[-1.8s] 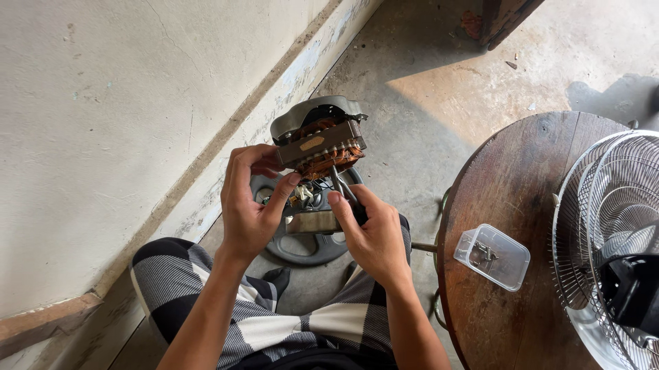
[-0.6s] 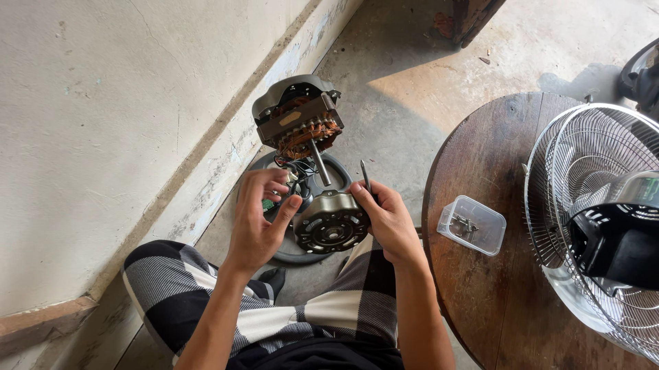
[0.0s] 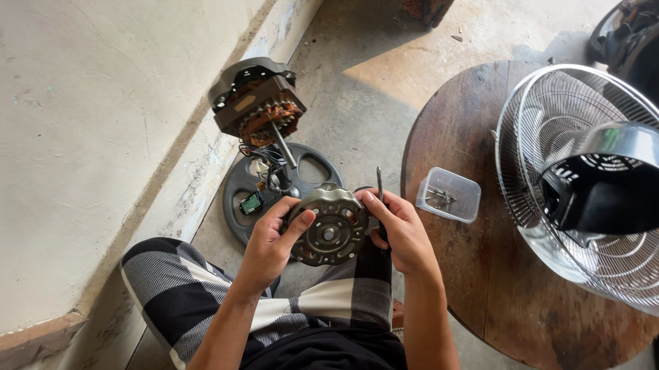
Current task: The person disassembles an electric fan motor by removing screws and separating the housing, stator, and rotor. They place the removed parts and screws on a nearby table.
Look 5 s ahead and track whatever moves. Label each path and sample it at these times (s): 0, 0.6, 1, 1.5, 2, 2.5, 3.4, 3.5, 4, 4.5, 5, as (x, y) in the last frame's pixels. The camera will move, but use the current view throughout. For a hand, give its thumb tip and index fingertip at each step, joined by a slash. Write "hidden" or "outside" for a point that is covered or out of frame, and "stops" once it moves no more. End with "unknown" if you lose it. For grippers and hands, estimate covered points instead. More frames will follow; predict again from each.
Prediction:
round metal motor end cover: (327, 226) (377, 229) (418, 246) (494, 279) (582, 310) (637, 293) (619, 268) (621, 268) stops
black-handled screwdriver: (381, 206) (443, 235) (470, 278) (560, 329) outside outside (627, 314) (627, 314) (634, 319) (544, 296) (467, 260)
left hand: (310, 213)/(316, 215) (350, 219)/(362, 214) (398, 268)/(404, 247) (448, 297)/(472, 264) (523, 305)/(568, 280) (572, 278)/(607, 268) (595, 305)/(594, 264) (594, 306)/(594, 266) (591, 303)/(595, 275) (510, 287)/(510, 264) (444, 271)/(447, 247)
right hand: (369, 196)/(356, 200) (423, 231)/(413, 218) (484, 247)/(450, 232) (527, 311)/(537, 291) (594, 354)/(618, 338) (655, 327)/outside (601, 299)/(612, 294) (602, 300)/(612, 293) (614, 312)/(637, 291) (522, 284)/(532, 281) (464, 266)/(470, 254)

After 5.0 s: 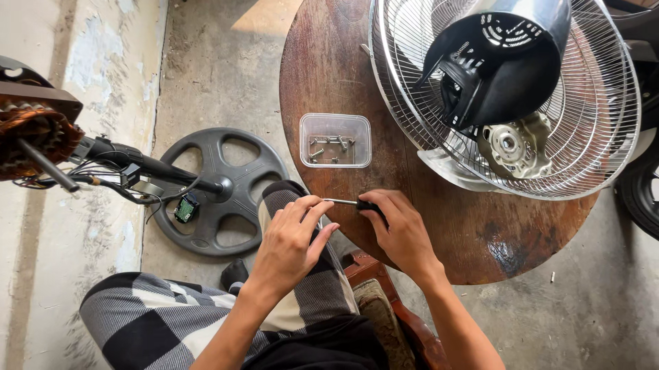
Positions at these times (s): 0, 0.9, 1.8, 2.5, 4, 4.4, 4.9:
black-handled screwdriver: (360, 205) (357, 196) (357, 181) stops
copper-wound stator with wires: (35, 132) (35, 132) (35, 132) (35, 132) (79, 151) (97, 142) (122, 133)
grey fan motor housing with rotor: (21, 80) (21, 80) (21, 80) (21, 80) (62, 131) (83, 147) (110, 147)
left hand: (334, 228)/(328, 202) (332, 216)/(325, 190) (334, 193)/(325, 179) (283, 229)/(267, 214) outside outside (19, 194)/outside
right hand: (364, 211)/(365, 196) (365, 209)/(367, 183) (372, 188)/(373, 172) (324, 221)/(323, 204) (89, 169)/(118, 182) (95, 153)/(111, 150) (115, 135)/(119, 130)

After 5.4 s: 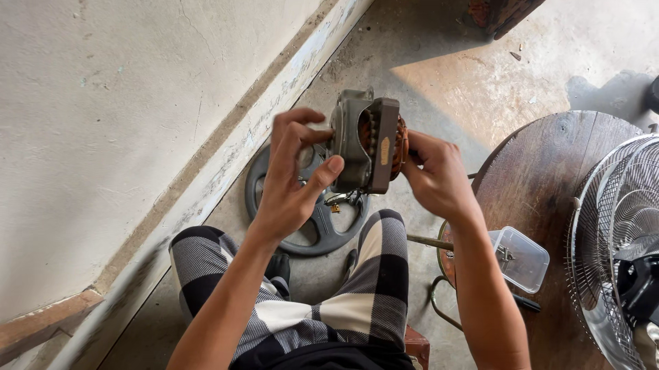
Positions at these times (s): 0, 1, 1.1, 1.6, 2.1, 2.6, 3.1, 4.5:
copper-wound stator with wires: (385, 146) (357, 141) (355, 144) (353, 152) (350, 148) (357, 148) (355, 147) (386, 151)
grey fan motor housing with rotor: (352, 141) (334, 126) (333, 126) (334, 130) (330, 127) (333, 134) (328, 138) (350, 148)
left hand: (336, 167)/(326, 142) (349, 176)/(344, 92) (341, 177)/(346, 92) (325, 154)/(344, 99) (296, 153)/(322, 89) (297, 155)/(311, 129) (302, 166)/(312, 130) (377, 219)/(336, 105)
right hand: (402, 156)/(388, 154) (332, 186)/(394, 95) (331, 194)/(394, 101) (328, 204)/(390, 101) (331, 211)/(384, 96) (389, 182)/(391, 162) (393, 171)/(385, 169) (399, 143)/(393, 165)

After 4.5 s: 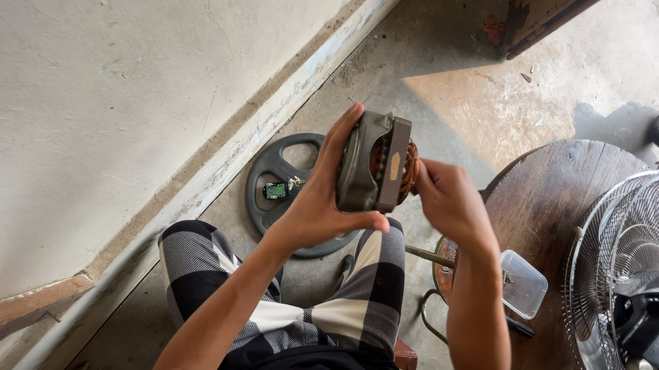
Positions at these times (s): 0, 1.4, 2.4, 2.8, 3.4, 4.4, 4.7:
copper-wound stator with wires: (394, 164) (360, 152) (359, 153) (356, 156) (371, 157) (368, 161) (369, 165)
grey fan motor housing with rotor: (360, 160) (352, 128) (343, 133) (334, 139) (344, 143) (337, 142) (338, 144)
left hand: (382, 235)/(352, 117) (367, 163)/(355, 111) (353, 215)/(341, 118) (346, 216)/(328, 135) (336, 199)/(325, 141) (335, 194)/(320, 135) (329, 194)/(320, 139)
right hand: (409, 159)/(401, 180) (358, 182)/(368, 195) (365, 187)/(371, 191) (369, 182)/(370, 197) (381, 178)/(377, 177) (378, 178)/(372, 188) (377, 187)/(370, 184)

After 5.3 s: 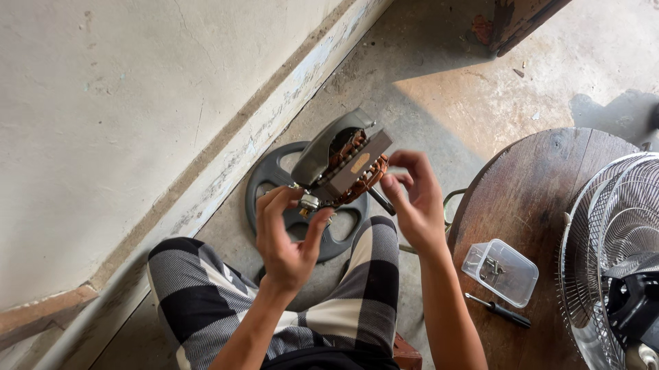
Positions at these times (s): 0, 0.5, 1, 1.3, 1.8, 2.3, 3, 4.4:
copper-wound stator with wires: (357, 166) (345, 165) (360, 192) (357, 200) (368, 241) (381, 272) (450, 277) (431, 278)
left hand: (329, 212)/(298, 192) (331, 207)/(309, 181) (344, 229)/(326, 201) (334, 233)/(319, 203) (340, 270)/(335, 240) (339, 278)/(347, 253) (363, 315)/(367, 284) (365, 311)/(367, 289)
right hand: (381, 178)/(386, 157) (376, 175)/(378, 134) (396, 201)/(397, 165) (387, 212)/(393, 173) (397, 255)/(403, 215) (409, 281)/(419, 252) (482, 292)/(485, 261) (463, 283)/(478, 266)

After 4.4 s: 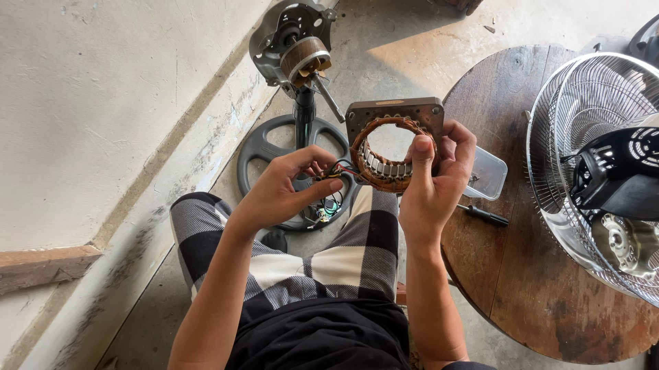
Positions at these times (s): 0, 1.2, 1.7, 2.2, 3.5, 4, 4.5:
copper-wound stator with wires: (394, 144) (347, 140) (394, 152) (460, 165) (540, 298) (522, 283) (531, 253)
left hand: (340, 187)/(342, 175) (332, 154)/(325, 122) (374, 151)/(374, 132) (441, 159)/(441, 142) (550, 283)/(524, 277) (526, 268)/(505, 256) (529, 238)/(509, 231)
right hand: (421, 136)/(435, 125) (377, 138)/(381, 116) (413, 171)/(420, 136) (472, 193)/(480, 159) (551, 320)/(532, 297) (530, 301)/(523, 286) (547, 268)/(543, 260)

